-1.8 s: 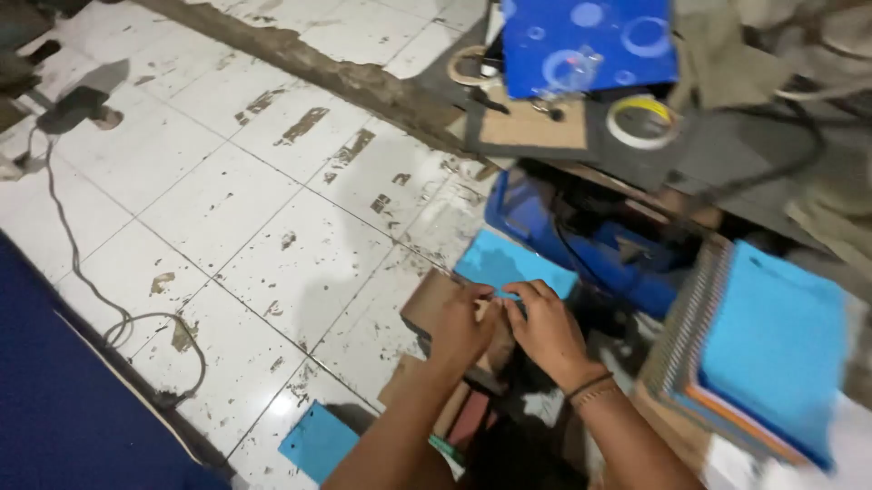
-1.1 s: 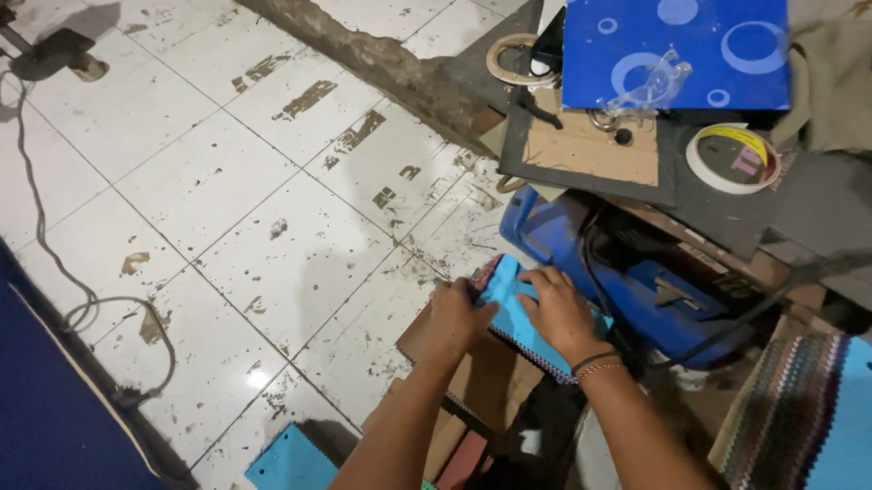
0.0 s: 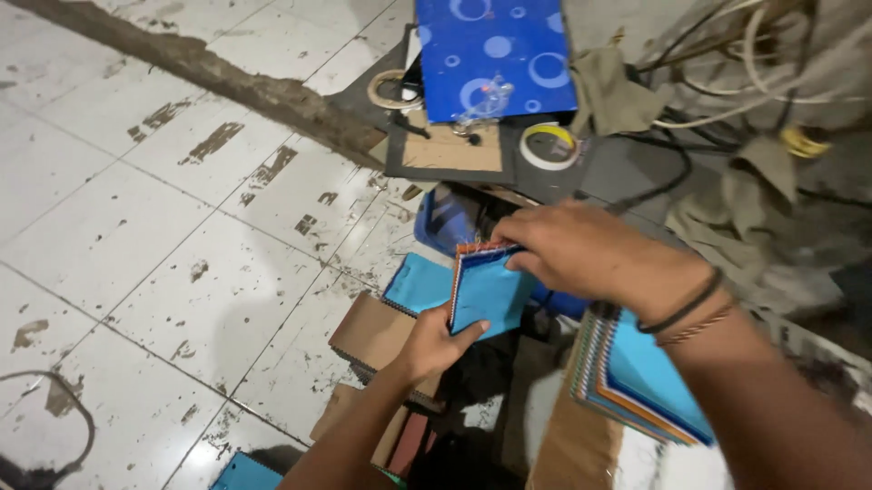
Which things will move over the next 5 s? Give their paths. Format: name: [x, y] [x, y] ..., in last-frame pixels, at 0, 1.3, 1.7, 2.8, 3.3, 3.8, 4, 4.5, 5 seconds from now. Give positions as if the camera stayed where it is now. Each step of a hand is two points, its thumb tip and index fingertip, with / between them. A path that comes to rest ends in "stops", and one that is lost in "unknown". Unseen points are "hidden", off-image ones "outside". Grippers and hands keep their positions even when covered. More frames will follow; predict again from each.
blue-topped fabric swatch bundle: [488, 290] outside outside outside outside outside outside outside outside
left hand: [482, 323]/[463, 337] outside outside outside outside outside outside outside outside
right hand: [513, 265]/[506, 251] outside outside outside outside outside outside outside outside

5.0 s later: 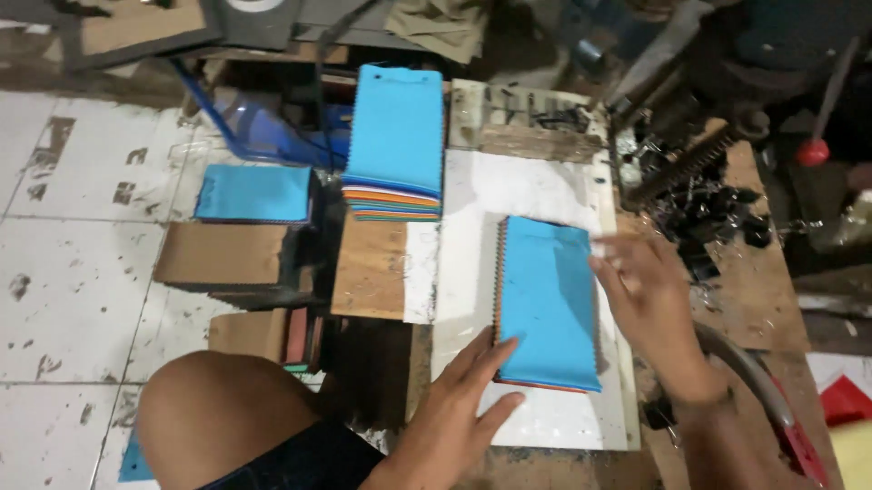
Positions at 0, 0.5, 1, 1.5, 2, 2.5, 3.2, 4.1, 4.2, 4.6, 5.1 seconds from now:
blue-topped fabric swatch bundle: [548, 304] [551, 303] [570, 304] [557, 306] [559, 306] [549, 305] stops
left hand: [518, 398]/[513, 338] [516, 393]/[513, 341] [572, 409]/[517, 325] [541, 284]/[499, 242] [524, 300]/[501, 261] [493, 392]/[493, 361] [506, 400]/[519, 387] [501, 401]/[515, 378] [492, 400]/[512, 373] [486, 396]/[489, 376] [489, 381]/[494, 372]
right hand: [598, 259]/[596, 247] [601, 406]/[603, 355] [598, 430]/[608, 347] [628, 285]/[632, 250] [614, 299]/[622, 246] [560, 398]/[558, 366] [566, 378]/[560, 359] [570, 278]/[578, 241] [549, 331]/[554, 317] [532, 385]/[536, 361] [534, 380]/[537, 352]

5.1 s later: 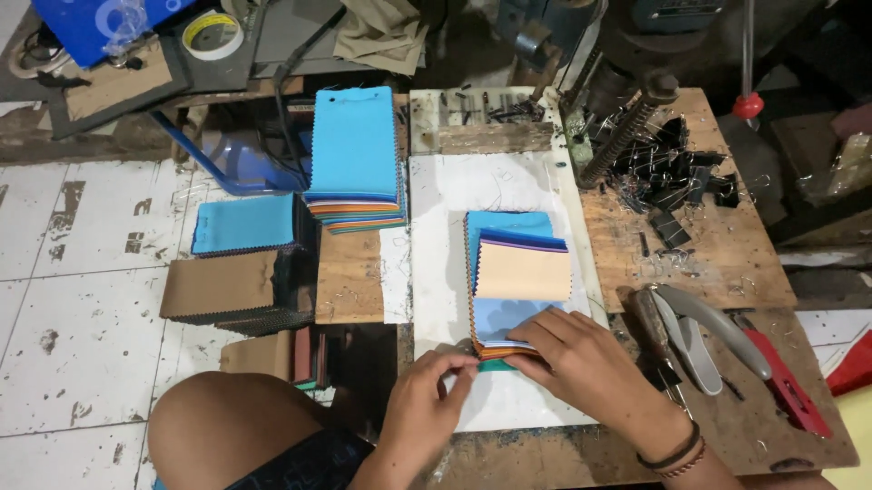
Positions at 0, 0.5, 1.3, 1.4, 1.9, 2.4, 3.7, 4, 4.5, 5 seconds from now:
black binder clip: [659, 373] [655, 367] [558, 400] [513, 400] [504, 394] [501, 406] [485, 388] [562, 411] [604, 343] [604, 343]
left hand: [471, 370]/[477, 362] [486, 354]/[474, 385] [499, 369]/[487, 377] [505, 383]/[490, 370] [501, 382]/[488, 369] [482, 347]/[484, 373] [490, 354]/[472, 378] [490, 374]/[474, 328] [484, 379]/[487, 352] [485, 380]/[483, 354]
right hand: [510, 363]/[510, 336] [633, 360]/[647, 340] [576, 436]/[548, 443] [533, 424]/[503, 435] [517, 424]/[498, 455] [512, 437]/[523, 479] [499, 409]/[503, 452] [582, 451]/[582, 414] [567, 389]/[555, 349] [567, 384]/[551, 348]

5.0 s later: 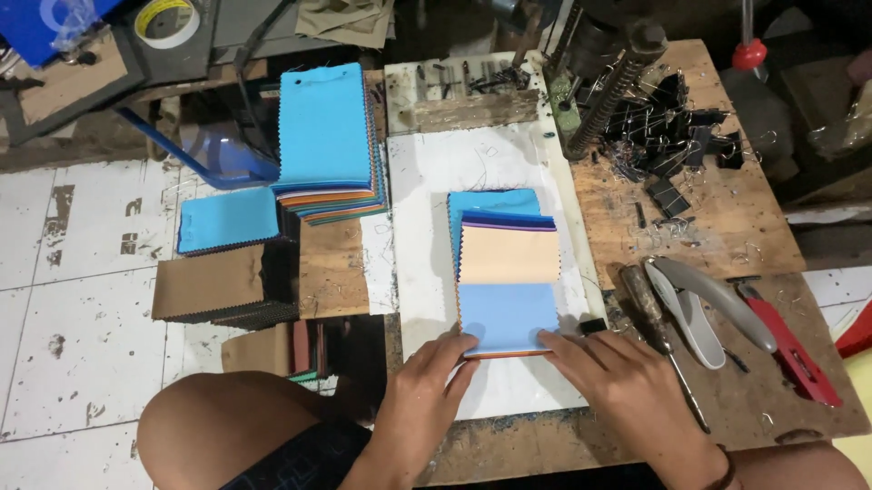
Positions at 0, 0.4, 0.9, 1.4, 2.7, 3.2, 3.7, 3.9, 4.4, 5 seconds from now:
left hand: [474, 368]/[471, 341] [479, 366]/[471, 335] [473, 357]/[470, 331] [468, 353]/[470, 322] [475, 361]/[474, 347] [475, 361]/[477, 347] [478, 363]/[473, 338] stops
right hand: [559, 367]/[541, 331] [552, 348]/[547, 326] [555, 350]/[548, 321] [559, 353]/[548, 329] [561, 359]/[553, 338] [555, 365]/[550, 339] [534, 363]/[527, 338] [527, 359]/[521, 340] [515, 368]/[520, 340] [514, 350]/[519, 341]

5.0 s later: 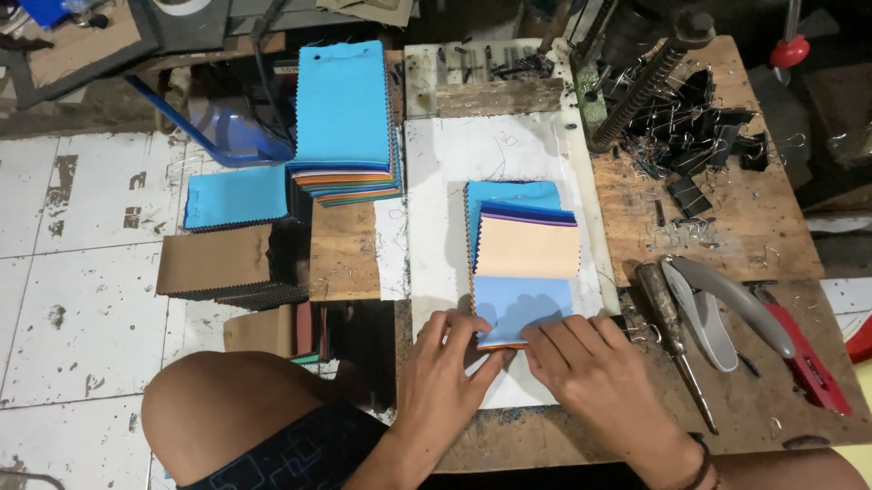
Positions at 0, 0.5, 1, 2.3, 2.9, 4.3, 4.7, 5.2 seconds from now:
left hand: [502, 350]/[483, 331] [502, 352]/[483, 327] [488, 352]/[489, 331] [564, 229]/[525, 207] [566, 225]/[531, 182] [450, 288]/[451, 256] [513, 370]/[459, 300] [510, 376]/[467, 308]
right hand: [530, 342]/[535, 334] [527, 356]/[532, 338] [567, 357]/[560, 324] [561, 364]/[564, 332] [562, 360]/[562, 334] [577, 289]/[556, 259] [627, 272]/[612, 236] [587, 307]/[583, 272]

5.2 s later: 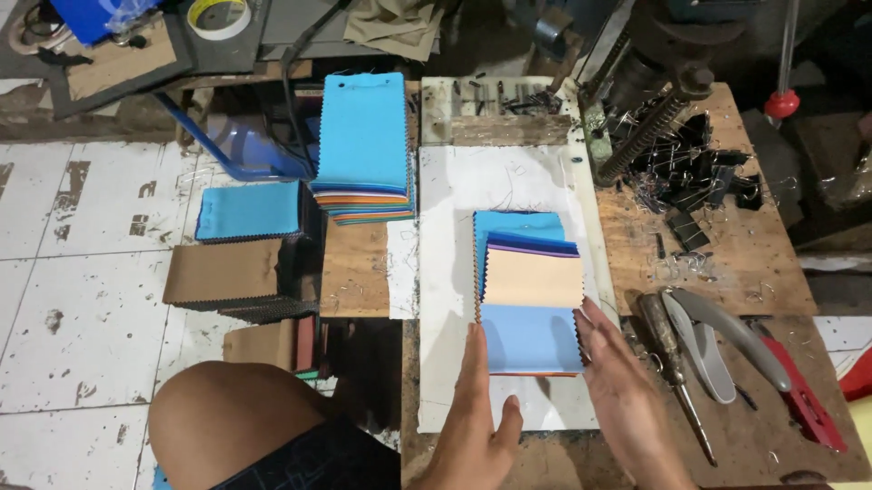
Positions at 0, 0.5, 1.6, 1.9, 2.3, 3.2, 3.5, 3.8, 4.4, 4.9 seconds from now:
black binder clip: [620, 355] [620, 355] [620, 355] [620, 355] [620, 355] [620, 355] [620, 355] [544, 406] [512, 416] [500, 404]
left hand: [517, 399]/[475, 329] [503, 396]/[468, 331] [493, 386]/[492, 356] [472, 389]/[473, 343] [468, 387]/[473, 345] [487, 347]/[484, 393] [504, 360]/[497, 382] [522, 395]/[491, 360] [510, 389]/[496, 360] [503, 359]/[480, 385]
right hand: [594, 334]/[589, 299] [574, 362]/[593, 310] [559, 382]/[557, 356] [530, 380]/[526, 360] [523, 380]/[524, 357] [531, 388]/[534, 359] [646, 369]/[658, 368] [584, 430]/[559, 439] [532, 426]/[523, 453] [519, 415]/[513, 456]

